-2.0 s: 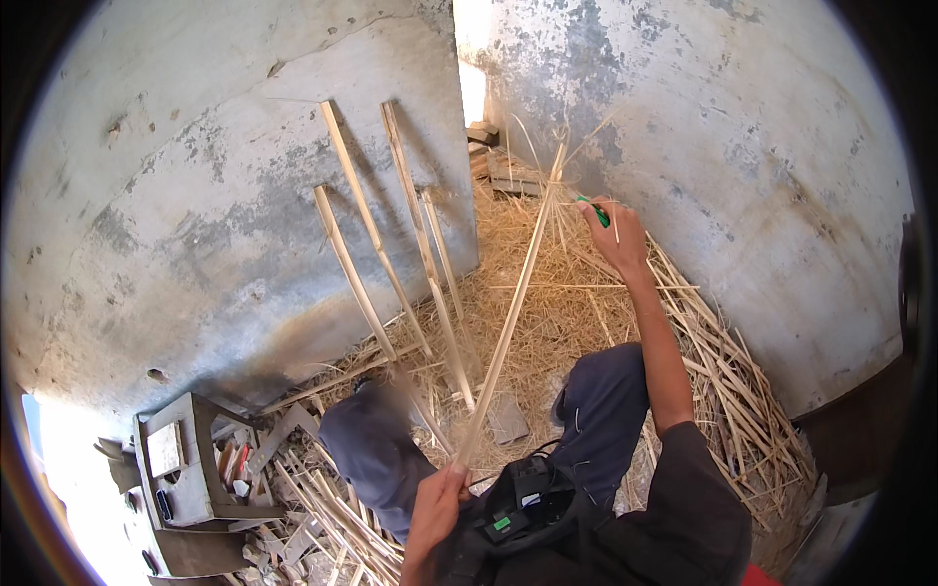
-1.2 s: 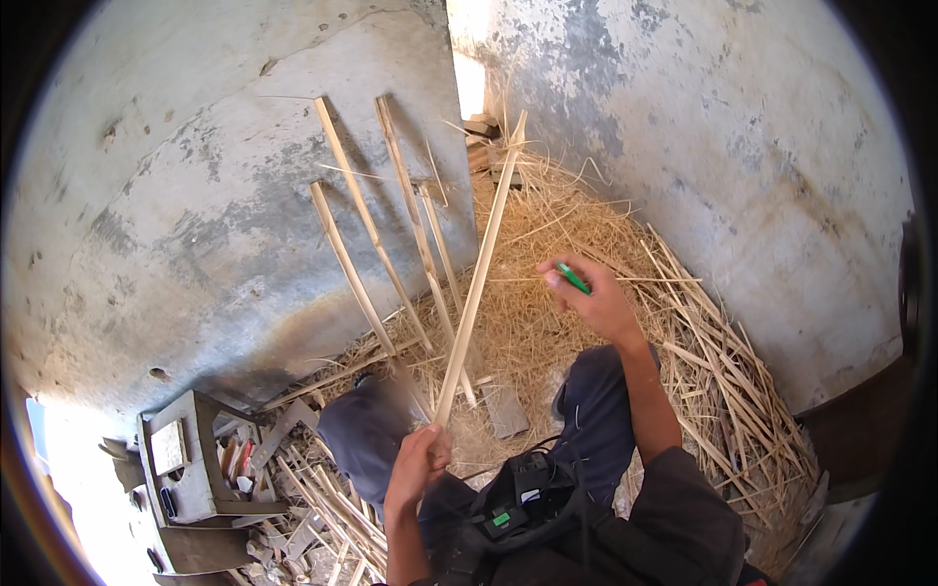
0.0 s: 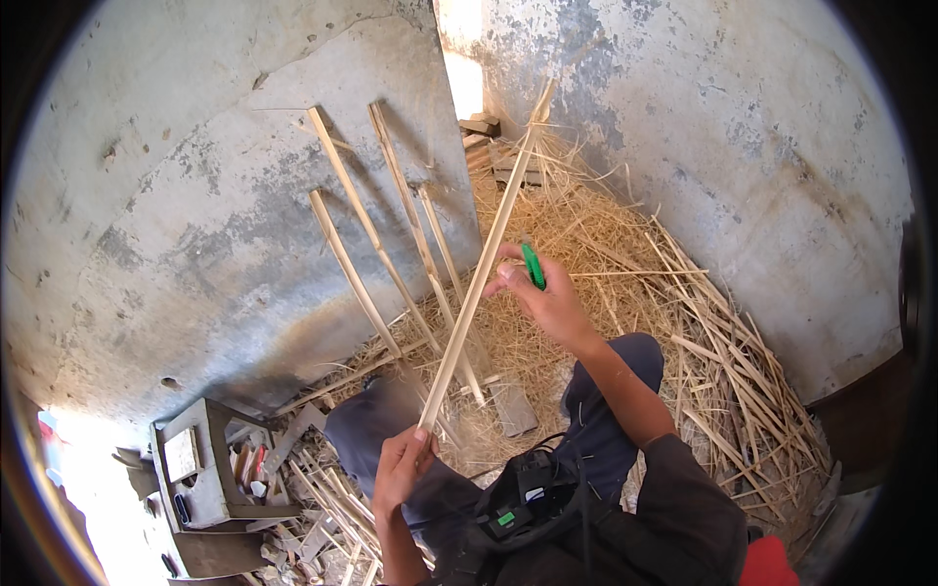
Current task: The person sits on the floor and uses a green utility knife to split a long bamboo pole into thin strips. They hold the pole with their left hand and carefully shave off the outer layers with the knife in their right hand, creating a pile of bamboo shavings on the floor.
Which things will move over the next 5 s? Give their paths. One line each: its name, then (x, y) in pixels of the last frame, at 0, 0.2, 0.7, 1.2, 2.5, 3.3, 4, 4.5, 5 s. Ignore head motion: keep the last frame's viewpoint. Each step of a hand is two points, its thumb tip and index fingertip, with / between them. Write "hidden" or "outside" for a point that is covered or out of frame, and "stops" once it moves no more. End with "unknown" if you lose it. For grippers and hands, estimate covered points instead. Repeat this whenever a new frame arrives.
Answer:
long split bamboo pole: (482, 271) (496, 290) (502, 265) (480, 240) (473, 247) (474, 271) (485, 288) (476, 265) (480, 267)
green utility knife: (535, 268) (543, 272) (529, 301) (498, 340) (492, 340) (502, 322) (536, 286) (504, 333) (496, 345)
left hand: (419, 427)/(436, 450) (429, 437)/(443, 456) (450, 393)/(464, 406) (452, 379)/(463, 395) (452, 389)/(460, 409) (452, 412)/(459, 431) (453, 429)/(459, 450) (455, 408)/(461, 428) (455, 409)/(464, 433)
right hand: (501, 270)/(493, 255) (503, 275)/(495, 274) (493, 308)/(492, 298) (481, 355)/(489, 330) (476, 354)/(487, 331) (486, 329)/(495, 312) (515, 287)/(528, 290) (486, 345)/(492, 328) (477, 362)/(484, 339)

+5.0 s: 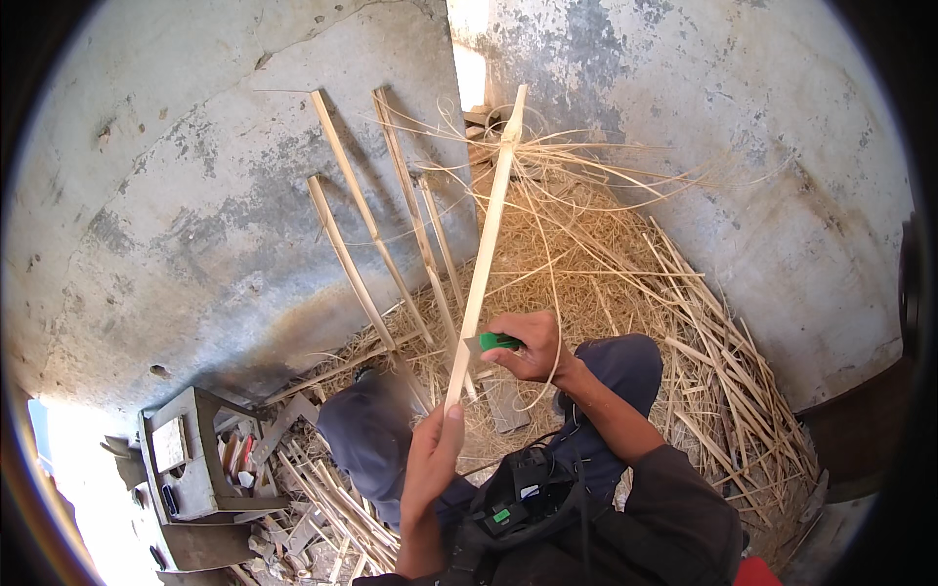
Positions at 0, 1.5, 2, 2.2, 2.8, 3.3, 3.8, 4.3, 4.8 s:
long split bamboo pole: (484, 261) (502, 302) (508, 306) (510, 305) (541, 305) (539, 305) (521, 299) (474, 270) (483, 262)
green utility knife: (497, 341) (549, 269) (562, 252) (557, 254) (586, 263) (583, 269) (568, 272) (507, 312) (498, 338)
left hand: (454, 406)/(462, 431) (464, 440)/(466, 459) (467, 448)/(467, 469) (466, 446)/(469, 464) (476, 449)/(475, 471) (477, 444)/(477, 461) (464, 437)/(470, 447) (442, 419)/(451, 435) (437, 413)/(461, 421)
right hand: (478, 359)/(485, 335) (532, 269)/(537, 263) (548, 248)/(547, 249) (558, 243)/(539, 255) (602, 241)/(571, 262) (594, 245)/(562, 268) (578, 257)/(544, 268) (507, 321)/(491, 320) (482, 353)/(490, 330)

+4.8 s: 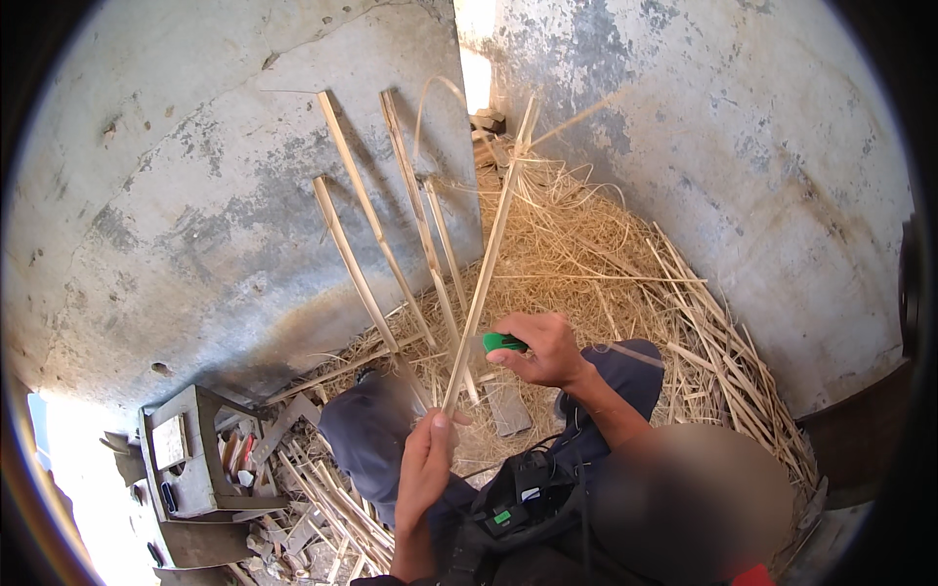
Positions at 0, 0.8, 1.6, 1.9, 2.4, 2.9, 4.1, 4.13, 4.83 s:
long split bamboo pole: (488, 267) (486, 266) (482, 277) (476, 285) (475, 291) (490, 307) (477, 301) (477, 300) (511, 298)
green utility knife: (503, 343) (497, 340) (496, 331) (494, 327) (494, 320) (518, 284) (516, 296) (514, 303) (559, 278)
left hand: (440, 416)/(464, 424) (444, 412)/(458, 433) (443, 414)/(453, 439) (441, 420)/(451, 443) (440, 424)/(450, 446) (449, 438)/(455, 458) (436, 428)/(444, 447) (436, 425)/(445, 444) (449, 438)/(440, 422)
right hand: (486, 357)/(495, 334) (483, 356)/(490, 332) (482, 341)/(494, 324) (480, 340)/(494, 322) (481, 331)/(495, 315) (498, 295)/(510, 285) (497, 296)/(512, 297) (492, 301)/(506, 302) (532, 267)/(525, 287)

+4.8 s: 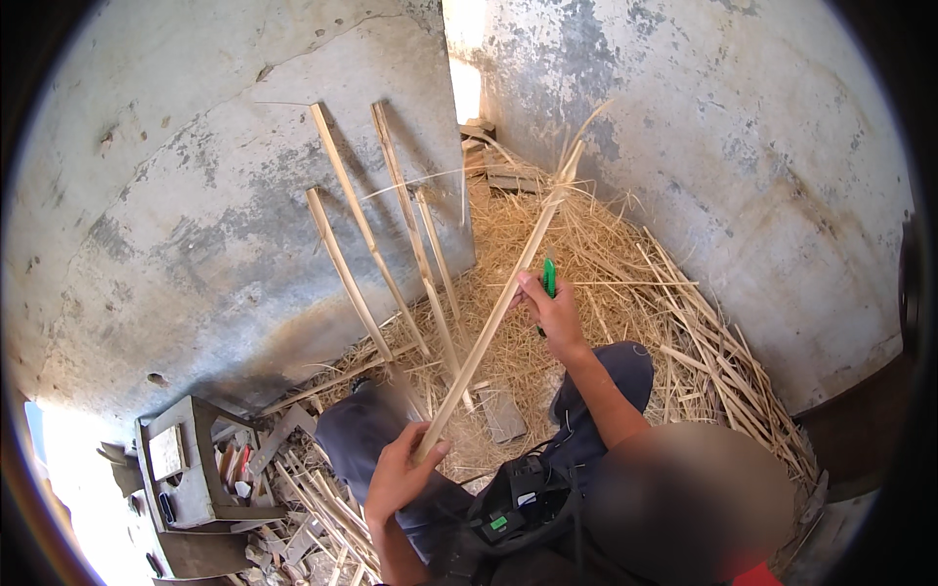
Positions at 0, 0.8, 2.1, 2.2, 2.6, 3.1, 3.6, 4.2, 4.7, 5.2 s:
long split bamboo pole: (503, 305) (515, 295) (471, 218) (471, 215) (459, 229) (505, 254) (479, 224) (472, 223) (481, 229) (515, 267)
green utility knife: (550, 284) (573, 273) (486, 359) (485, 358) (476, 359) (558, 263) (484, 365) (485, 367) (502, 337) (541, 272)
left hand: (445, 443)/(435, 428) (419, 445)/(429, 458) (447, 392)/(456, 401) (445, 394)/(456, 407) (443, 398)/(453, 415) (459, 430)/(459, 440) (454, 406)/(448, 416) (460, 407)/(458, 408) (464, 413)/(464, 422) (474, 440)/(473, 447)
right hand: (523, 274)/(517, 294) (550, 255)/(541, 255) (469, 375)/(474, 350) (467, 375)/(476, 351) (461, 374)/(471, 350) (539, 261)/(540, 261) (470, 384)/(474, 358) (469, 385)/(478, 362) (479, 355)/(490, 334) (518, 275)/(525, 270)

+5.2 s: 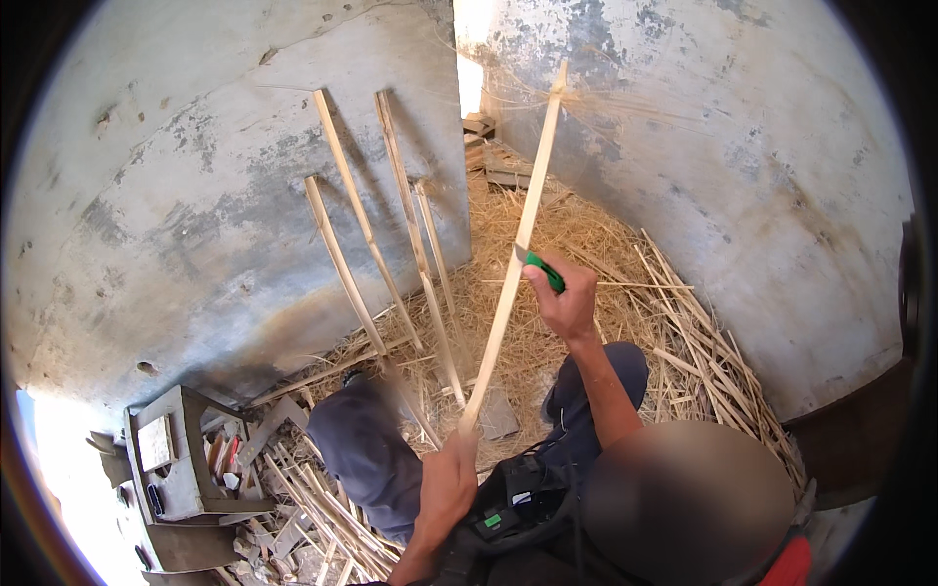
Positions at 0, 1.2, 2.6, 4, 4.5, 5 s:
long split bamboo pole: (517, 264) (499, 218) (473, 224) (508, 261) (510, 259) (512, 225)
green utility knife: (544, 270) (494, 354) (482, 357) (538, 304) (535, 315) (500, 367)
left hand: (471, 437)/(468, 444) (463, 391)/(465, 389) (440, 396)/(450, 420) (461, 438)/(462, 438) (470, 412)/(454, 414) (462, 403)/(465, 404)
right hand: (521, 272)/(527, 267) (479, 371)/(482, 345) (465, 372)/(477, 345) (511, 307)/(504, 300) (494, 322)/(487, 316) (484, 385)/(490, 357)

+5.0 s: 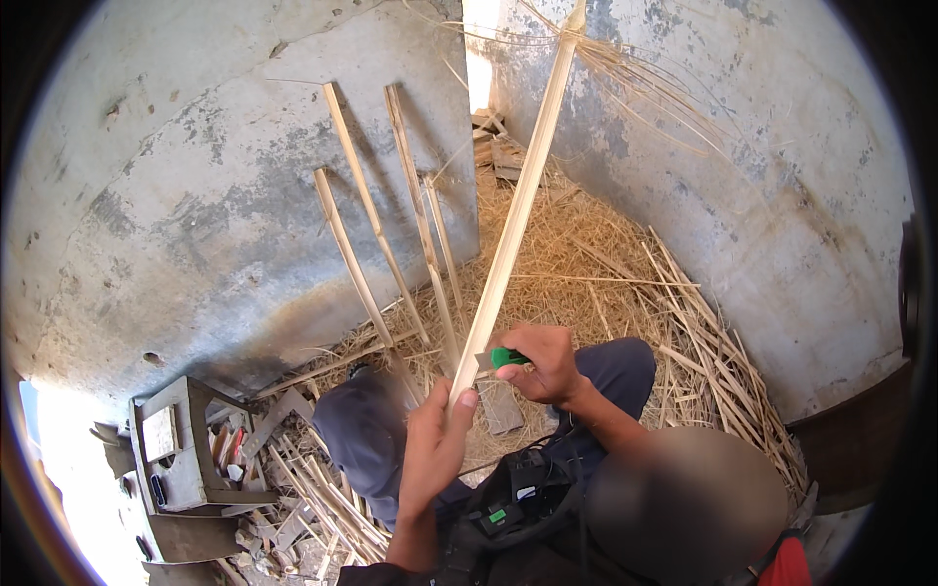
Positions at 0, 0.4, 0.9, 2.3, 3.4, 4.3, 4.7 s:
long split bamboo pole: (519, 217) (521, 206) (504, 221) (498, 214) (512, 266) (512, 280) (520, 276)
green utility knife: (506, 357) (500, 368) (495, 361) (499, 370) (556, 268) (555, 252) (566, 277)
left hand: (468, 393)/(470, 395) (468, 396)/(480, 395) (460, 398)/(470, 408) (469, 401)/(460, 414) (474, 433)/(469, 432) (462, 441)/(453, 446) (470, 433)/(461, 437)
right hand: (490, 375)/(497, 348) (483, 386)/(496, 355) (480, 378)/(494, 349) (482, 386)/(496, 357) (533, 270)/(542, 261) (551, 254)/(538, 256) (526, 283)/(524, 272)

